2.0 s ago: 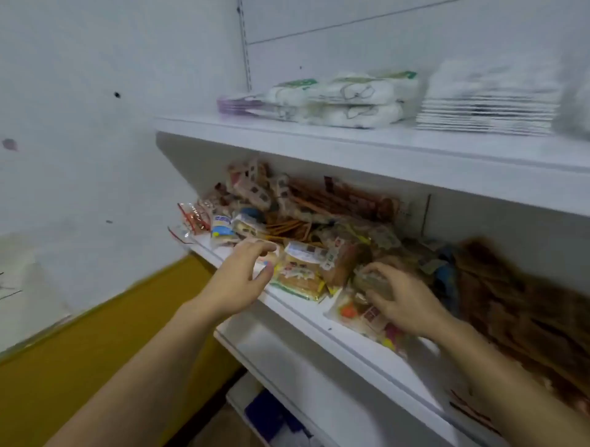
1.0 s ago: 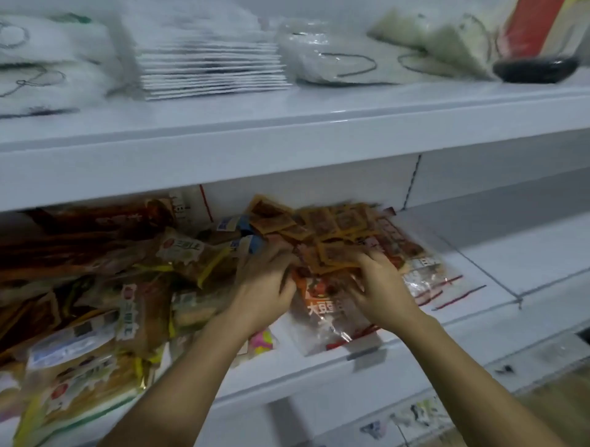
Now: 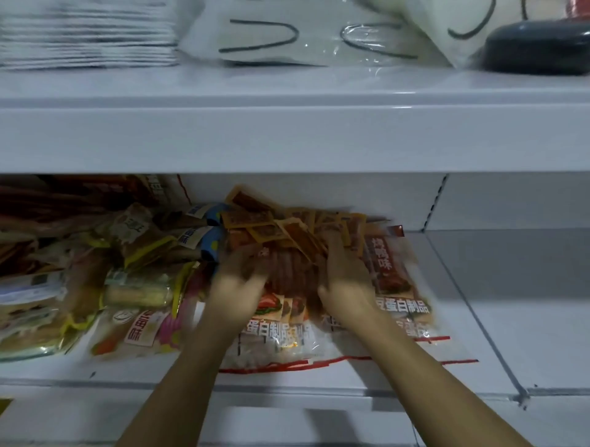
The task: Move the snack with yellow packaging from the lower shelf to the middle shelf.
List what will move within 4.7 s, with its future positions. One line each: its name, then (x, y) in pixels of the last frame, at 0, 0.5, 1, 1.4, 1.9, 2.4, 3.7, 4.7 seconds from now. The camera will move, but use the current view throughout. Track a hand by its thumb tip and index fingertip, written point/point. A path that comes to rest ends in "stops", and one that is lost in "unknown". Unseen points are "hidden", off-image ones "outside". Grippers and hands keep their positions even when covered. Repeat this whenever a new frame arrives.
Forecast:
bunch of small yellow snack packets: (290, 237) (272, 260) (260, 264) (270, 265) (290, 260) (282, 258) (335, 268) (242, 278)
left hand: (274, 260)/(267, 246) (264, 253)/(266, 232) (253, 253)/(261, 238) (266, 256)/(273, 239) (281, 249)/(297, 239) (276, 246)/(268, 229) (339, 249)/(330, 239) (242, 266)/(251, 258)
right hand: (324, 262)/(319, 239) (304, 265)/(282, 245) (334, 238)/(323, 217) (338, 222)/(333, 214) (305, 272)/(288, 256) (315, 266)/(313, 245) (363, 250)/(371, 244) (261, 203)/(262, 200)

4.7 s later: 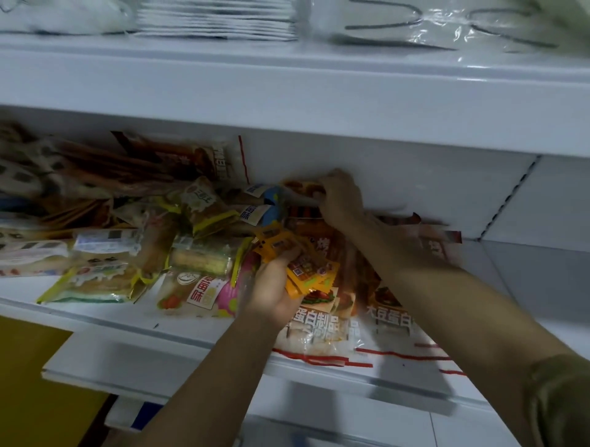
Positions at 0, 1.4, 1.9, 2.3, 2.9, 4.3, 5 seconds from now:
bunch of small yellow snack packets: (297, 260) outside outside outside outside hidden hidden
stack of large brown snack bags: (406, 295) (406, 295) (406, 295) (406, 295) (406, 295) (406, 295) (416, 266)
left hand: (299, 248)/(306, 242) outside outside outside outside (483, 321)/(427, 298) (396, 282)/(404, 269)
right hand: (318, 190)/(318, 187) outside outside outside outside (516, 298)/(496, 278) (431, 278)/(445, 244)

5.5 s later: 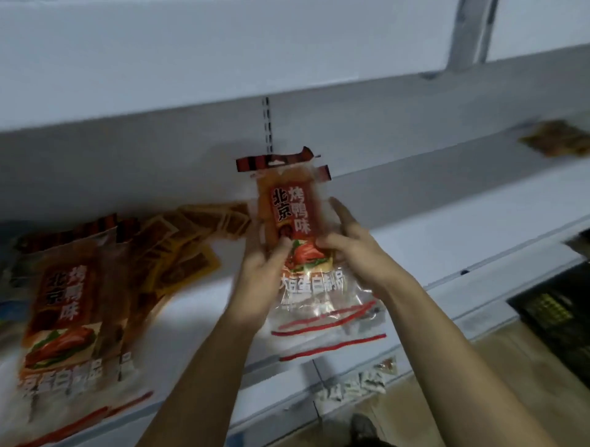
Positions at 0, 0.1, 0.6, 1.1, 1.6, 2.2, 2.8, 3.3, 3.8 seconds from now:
stack of large brown snack bags: (300, 244) (335, 239) (474, 185) (490, 176) hidden hidden (499, 174) stops
stack of large brown snack bags: (69, 327) (69, 327) (69, 327) (69, 327) (69, 327) (78, 322) (330, 218) (449, 187) (476, 179)
left hand: (289, 238)/(272, 208) (325, 233)/(294, 202) (479, 157)/(464, 149) (460, 170)/(454, 158) (186, 254)/(163, 254) (66, 317)/(38, 332) (311, 204)/(281, 182) (420, 185)/(415, 173) (424, 181)/(409, 172)
right hand: (317, 242)/(329, 200) (348, 231)/(370, 197) (500, 188)/(498, 171) (520, 169)/(510, 159) (276, 258)/(262, 241) (74, 322)/(104, 267) (335, 212)/(350, 183) (457, 199)/(453, 175) (479, 186)/(467, 167)

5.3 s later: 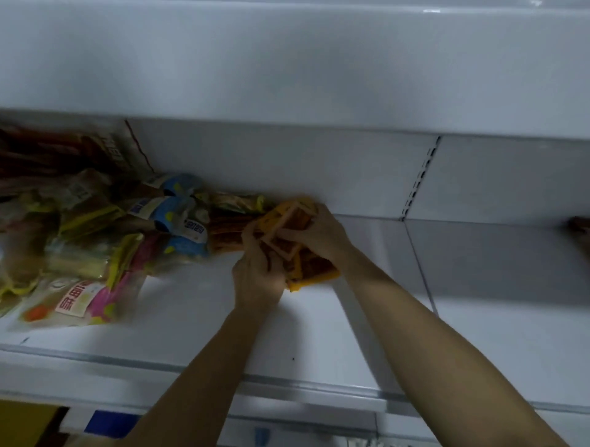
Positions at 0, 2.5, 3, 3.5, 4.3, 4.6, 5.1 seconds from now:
bunch of small yellow snack packets: (297, 241) (369, 253) (378, 253) (522, 270) outside outside outside
bunch of small orange snack packets: (230, 233) (259, 251) (260, 251) (252, 241) stops
left hand: (272, 254)/(260, 231) (279, 281)/(278, 257) (284, 252)/(283, 235) (506, 231)/(509, 238) outside outside outside
right hand: (277, 233)/(305, 208) (365, 251)/(391, 225) (374, 253)/(391, 227) (513, 269)/(569, 240) outside outside outside

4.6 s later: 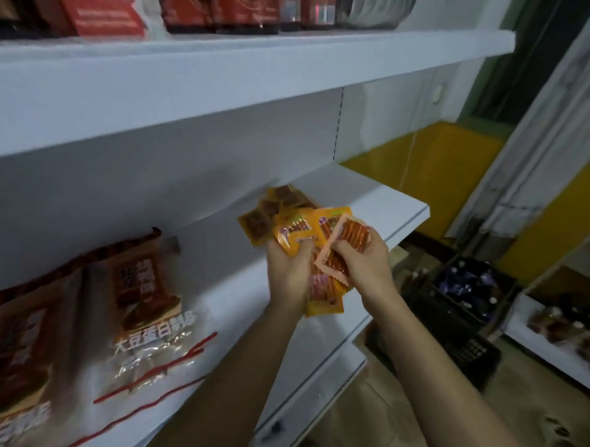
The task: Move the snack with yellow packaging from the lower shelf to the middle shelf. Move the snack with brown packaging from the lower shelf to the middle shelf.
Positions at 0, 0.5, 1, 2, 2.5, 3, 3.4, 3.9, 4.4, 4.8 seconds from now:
bunch of small yellow snack packets: (320, 251) (284, 195) (292, 207) hidden hidden hidden hidden hidden hidden hidden
left hand: (310, 242)/(305, 233) (272, 189)/(246, 185) (258, 211)/(240, 215) outside unknown
right hand: (334, 240)/(343, 230) (291, 190)/(298, 169) (316, 191)/(307, 180) outside unknown

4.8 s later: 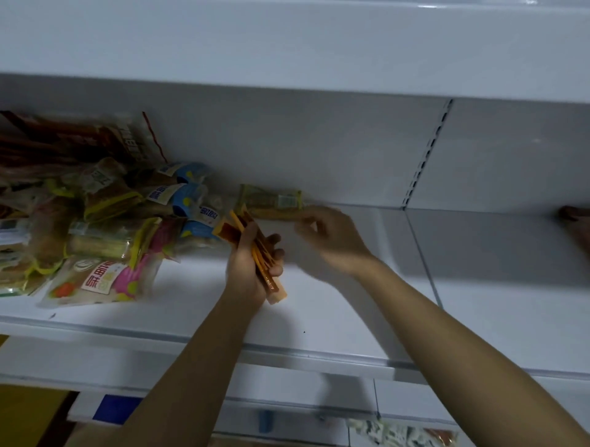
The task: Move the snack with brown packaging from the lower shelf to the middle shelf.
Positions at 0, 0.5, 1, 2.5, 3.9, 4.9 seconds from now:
bunch of small orange snack packets: (256, 251) (261, 260) (261, 262) outside outside outside
left hand: (257, 223)/(264, 229) (265, 236)/(274, 235) (272, 244)/(273, 242) outside outside outside
right hand: (296, 227)/(293, 220) (308, 249)/(317, 228) (313, 255)/(324, 236) outside outside outside

